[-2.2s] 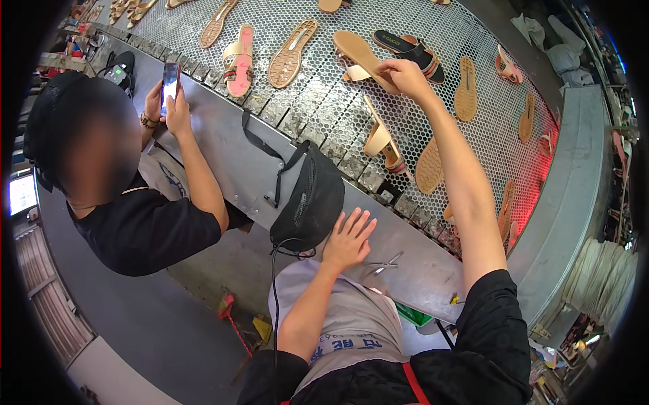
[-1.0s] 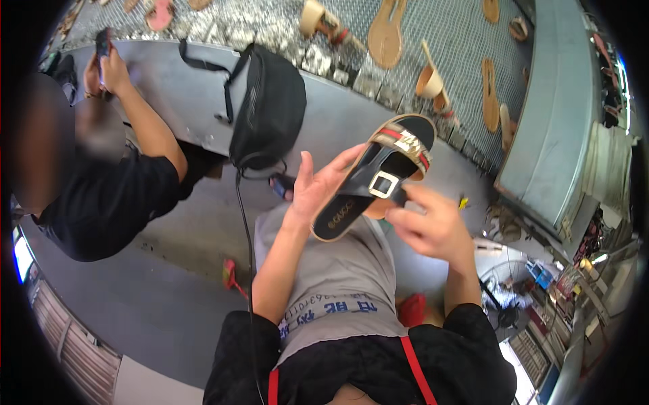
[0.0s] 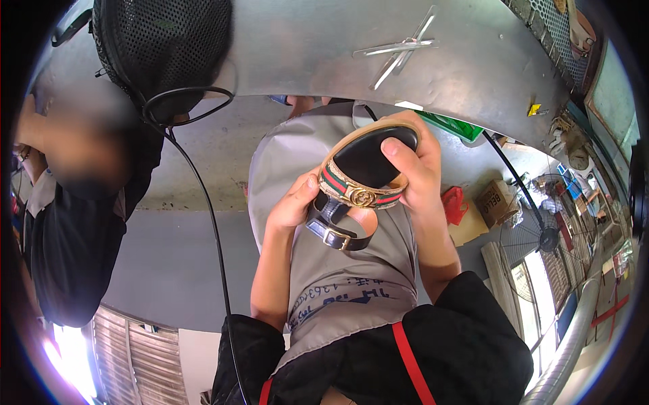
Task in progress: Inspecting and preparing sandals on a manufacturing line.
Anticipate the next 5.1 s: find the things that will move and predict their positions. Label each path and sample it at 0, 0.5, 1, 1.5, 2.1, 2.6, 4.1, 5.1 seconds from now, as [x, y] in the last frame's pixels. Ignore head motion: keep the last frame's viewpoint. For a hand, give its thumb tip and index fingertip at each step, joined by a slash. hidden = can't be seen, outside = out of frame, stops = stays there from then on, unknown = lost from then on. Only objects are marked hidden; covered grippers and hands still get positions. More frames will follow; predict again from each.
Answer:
black buckled sandal with striped strap: [363, 182] [357, 169] [382, 180] [378, 180] [323, 197] [343, 167] [378, 151] [364, 172]
left hand: [313, 177]/[344, 160] [334, 178]/[351, 153] [328, 197]/[315, 162] [329, 217]/[318, 186] [287, 148]/[291, 120] [316, 124]/[328, 108] [337, 111]/[338, 110] [344, 142]/[344, 126]
right hand: [386, 144]/[380, 127] [386, 129]/[378, 109] [437, 179]/[452, 129] [454, 185]/[466, 191] [419, 224]/[420, 226] [348, 128]/[335, 140] [391, 121]/[370, 127] [372, 175]/[369, 152]

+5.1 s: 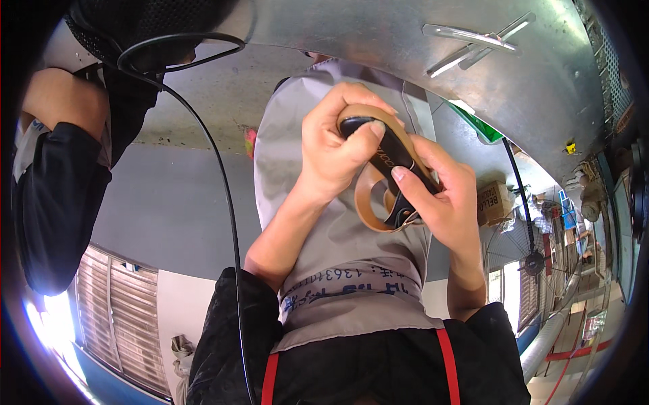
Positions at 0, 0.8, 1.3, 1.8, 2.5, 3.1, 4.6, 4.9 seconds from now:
black buckled sandal with striped strap: [393, 167] [371, 154] [374, 174] [382, 178] [385, 162] [373, 153] [413, 165] [420, 150]
left hand: [379, 127]/[383, 107] [347, 94]/[383, 76] [360, 135]/[381, 110] [371, 153]/[390, 117] [361, 118]/[401, 136] [378, 98]/[399, 104] [345, 139]/[374, 120] [328, 120]/[329, 66]
right hand: [400, 171]/[402, 143] [386, 150]/[382, 125] [405, 137]/[410, 124] [421, 136]/[426, 134] [413, 113]/[401, 105] [425, 103]/[400, 89] [496, 163]/[499, 140] [509, 190]/[520, 164]

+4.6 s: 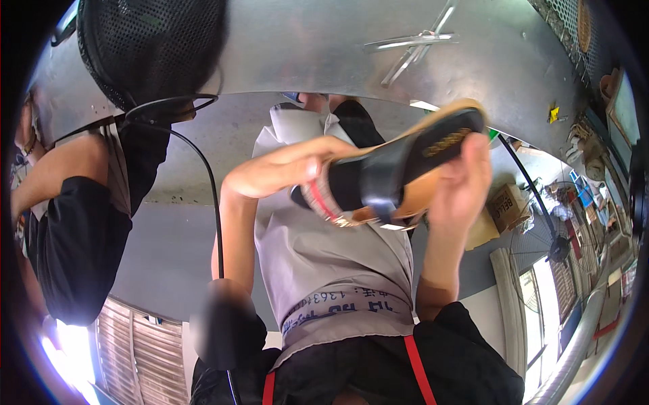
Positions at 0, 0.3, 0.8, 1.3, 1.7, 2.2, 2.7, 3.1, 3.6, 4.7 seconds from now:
black buckled sandal with striped strap: [390, 172] [387, 155] [381, 149] [382, 149] [377, 156] [328, 134] [353, 125] [347, 94] [349, 47] hidden
left hand: [321, 159]/[350, 143] [303, 145]/[298, 103] unknown
right hand: [471, 149]/[469, 128] [491, 170]/[497, 143] [475, 169]/[480, 135] [470, 166]/[481, 141] [464, 176]/[481, 149] [410, 198]/[417, 149] [413, 174]/[368, 180] [409, 174]/[368, 164] [373, 172]/[369, 102] unknown

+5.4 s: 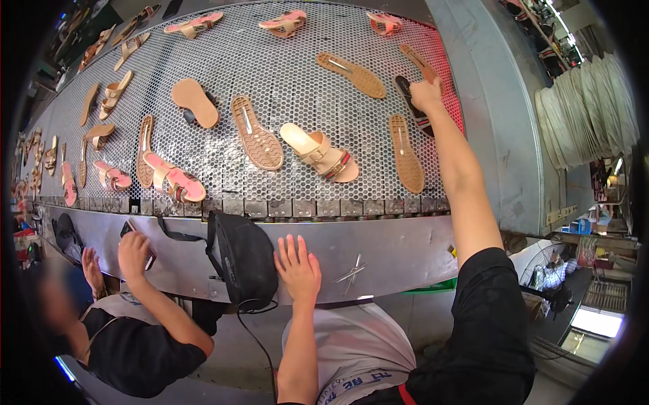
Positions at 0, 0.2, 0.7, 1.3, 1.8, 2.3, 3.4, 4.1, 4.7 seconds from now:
black buckled sandal with striped strap: [414, 104] [380, 105] [323, 299] [331, 337] [333, 332] [319, 330] [342, 332] [336, 329] [337, 332]
left hand: [309, 255]/[299, 238] [308, 255]/[298, 239] [304, 304]/[326, 279] [316, 336]/[340, 344] [318, 332]/[336, 337] [308, 325]/[326, 335] [298, 313]/[329, 306] [335, 307]/[336, 303] [330, 315]/[330, 315]
right hand: [418, 98]/[417, 96] [407, 114]/[403, 112] [358, 316]/[353, 312] [338, 309]/[333, 307] [338, 305]/[333, 300] [333, 303]/[328, 299] [362, 361]/[357, 341] [343, 306]/[339, 304] [343, 308]/[338, 308]

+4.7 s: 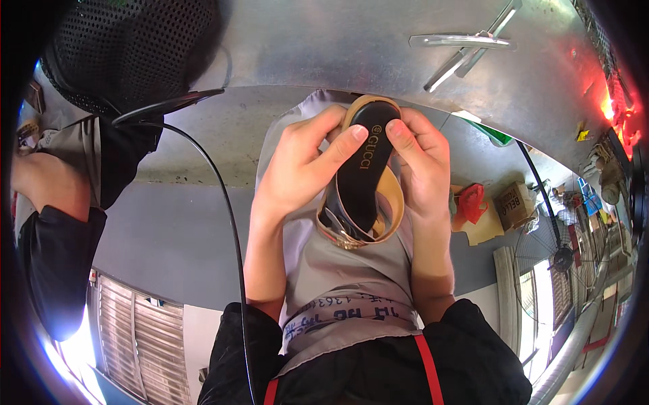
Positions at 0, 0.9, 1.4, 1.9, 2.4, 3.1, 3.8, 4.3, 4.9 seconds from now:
black buckled sandal with striped strap: [362, 172] [352, 178] [357, 210] [354, 205] [349, 198] [352, 173] [336, 175] [361, 394] hidden
left hand: [361, 130]/[357, 128] [347, 127]/[344, 132] [363, 160]/[348, 147] [360, 147]/[346, 149] [351, 154]/[350, 137] [346, 112]/[355, 116] [337, 117]/[357, 122] [247, 121]/[292, 123] outside
right hand: [395, 120]/[379, 115] [378, 130]/[368, 117] [376, 168]/[368, 145] [373, 165]/[368, 143] [367, 153]/[362, 142] [383, 116]/[366, 113] [372, 124]/[358, 118] [506, 216]/[500, 167] unknown

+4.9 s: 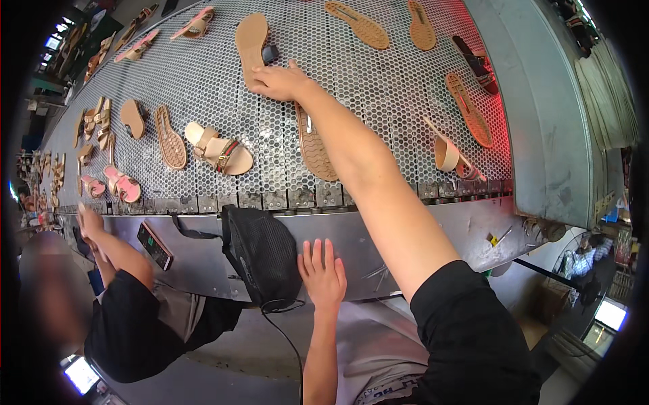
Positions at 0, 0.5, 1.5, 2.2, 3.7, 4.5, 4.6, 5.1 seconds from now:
black buckled sandal with striped strap: [255, 51] [229, 64] [229, 64] [229, 64] [229, 64] hidden hidden hidden
black buckled sandal with striped strap: [475, 64] [475, 64] [475, 64] [475, 64] [366, 190] [374, 328] stops
left hand: [336, 261]/[327, 243] [339, 264]/[327, 246] [339, 264]/[331, 245] [343, 262]/[336, 243] [337, 258]/[347, 238] [349, 327]/[377, 327] [348, 330]/[374, 331] [353, 331]/[366, 328]
right hand: [251, 87]/[250, 75] [307, 210]/[309, 217] [253, 162]/[256, 171] [409, 233]/[412, 222] [416, 202]/[412, 200] [384, 301]/[378, 298] [382, 305]/[375, 301] [379, 302]/[371, 298]

